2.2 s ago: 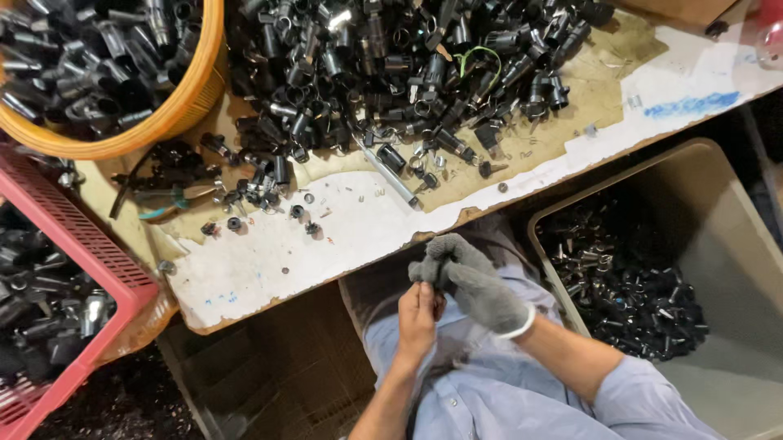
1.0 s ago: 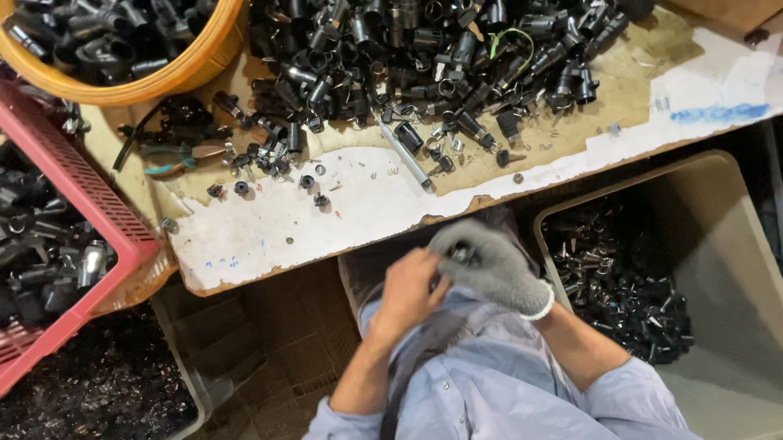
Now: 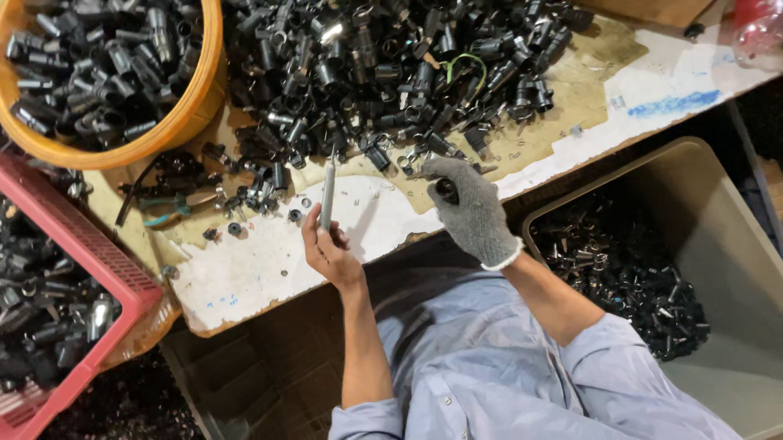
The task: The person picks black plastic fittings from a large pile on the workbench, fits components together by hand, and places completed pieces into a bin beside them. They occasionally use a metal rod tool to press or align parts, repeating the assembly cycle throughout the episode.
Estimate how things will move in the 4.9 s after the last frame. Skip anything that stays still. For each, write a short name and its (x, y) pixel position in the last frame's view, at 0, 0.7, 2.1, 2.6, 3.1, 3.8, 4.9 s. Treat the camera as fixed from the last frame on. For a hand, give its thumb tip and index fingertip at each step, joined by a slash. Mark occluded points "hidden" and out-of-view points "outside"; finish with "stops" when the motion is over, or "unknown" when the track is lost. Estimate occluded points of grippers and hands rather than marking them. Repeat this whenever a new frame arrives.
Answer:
silver metal rod tool: (328, 196) (399, 235) (425, 204) (418, 192) (435, 206) (429, 203) (361, 213)
black cylindrical plastic fitting: (447, 189) (438, 180) (433, 188) (439, 182) (438, 178) (451, 173) (486, 192)
left hand: (318, 227)/(319, 204) (398, 260)/(383, 242) (429, 220)/(421, 200) (429, 196)/(425, 194) (437, 223)/(435, 196) (427, 227)/(429, 200) (366, 220)/(355, 211)
right hand: (430, 192)/(432, 171) (421, 179)/(424, 175) (421, 191)/(425, 179) (425, 184)/(433, 173) (427, 184)/(434, 174) (432, 168)/(450, 150) (492, 179)/(475, 172)

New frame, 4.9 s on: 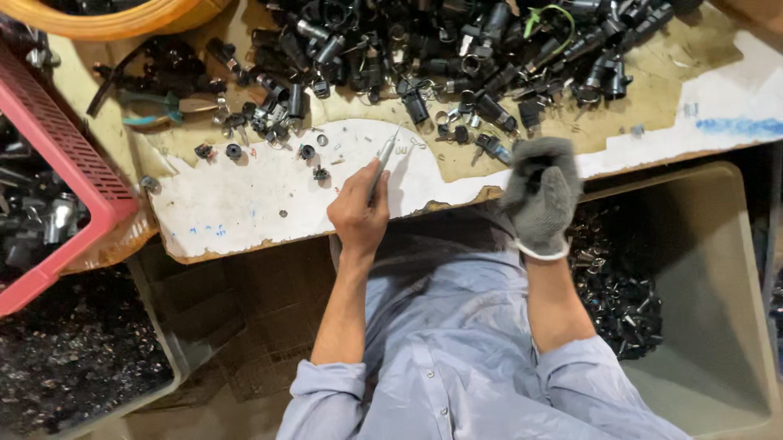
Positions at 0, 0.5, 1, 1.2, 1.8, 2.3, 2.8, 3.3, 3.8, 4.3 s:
silver metal rod tool: (382, 166) (384, 164) (384, 162) (384, 165) (386, 167) (382, 152) (387, 150) (374, 160) (374, 145) (375, 142)
black cylindrical plastic fitting: (535, 178) (627, 113) (734, 38) (577, 107) (477, 128) (358, 152) hidden hidden hidden hidden
black cylindrical plastic fitting: (415, 106) (415, 106) (415, 106) (415, 106) (415, 106) (415, 105) (415, 103) (416, 101) (465, 93) (463, 149)
left hand: (385, 175)/(376, 162) (385, 174)/(378, 160) (384, 172)/(376, 161) (384, 174)/(377, 163) (386, 174)/(378, 163) (386, 168)/(381, 155) (389, 168)/(380, 155) (378, 169)/(365, 160) (377, 163)/(365, 147) (381, 164)/(370, 144)
right hand: (547, 166)/(528, 153) (486, 161)/(500, 148) outside/(730, 6) (552, 95)/(572, 84) (487, 188)/(473, 157) (340, 165)/(307, 133) (202, 35)/outside (393, 108)/(395, 84) (441, 117)/(446, 89) (434, 161)/(453, 134)

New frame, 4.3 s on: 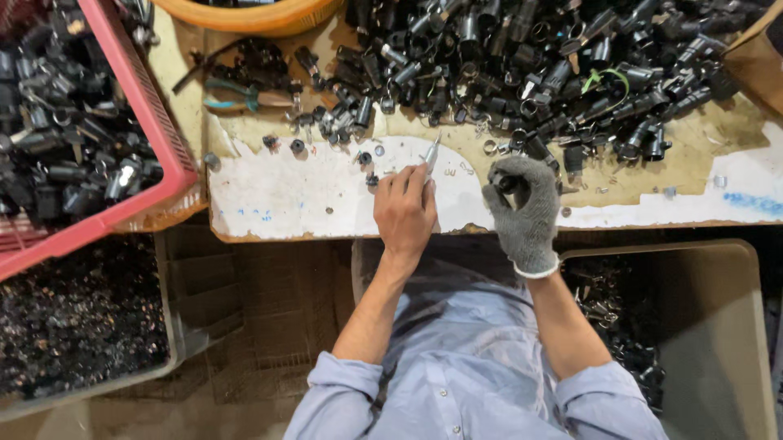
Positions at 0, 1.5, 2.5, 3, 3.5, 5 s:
silver metal rod tool: (428, 164) (415, 175) (433, 196) (450, 212) (515, 201) (528, 187)
black cylindrical plastic fitting: (507, 185) (494, 180) (521, 171) (529, 184) (535, 178) (544, 186)
left hand: (429, 184)/(424, 165) (412, 183)/(406, 167) (413, 206)/(415, 188) (446, 224)/(447, 203) (510, 223)/(521, 203) (526, 199)/(520, 196)
right hand: (482, 189)/(508, 167) (477, 185)/(500, 148) (506, 172)/(521, 152) (563, 163)/(538, 164) (559, 155)/(544, 148) (544, 160)/(541, 157)

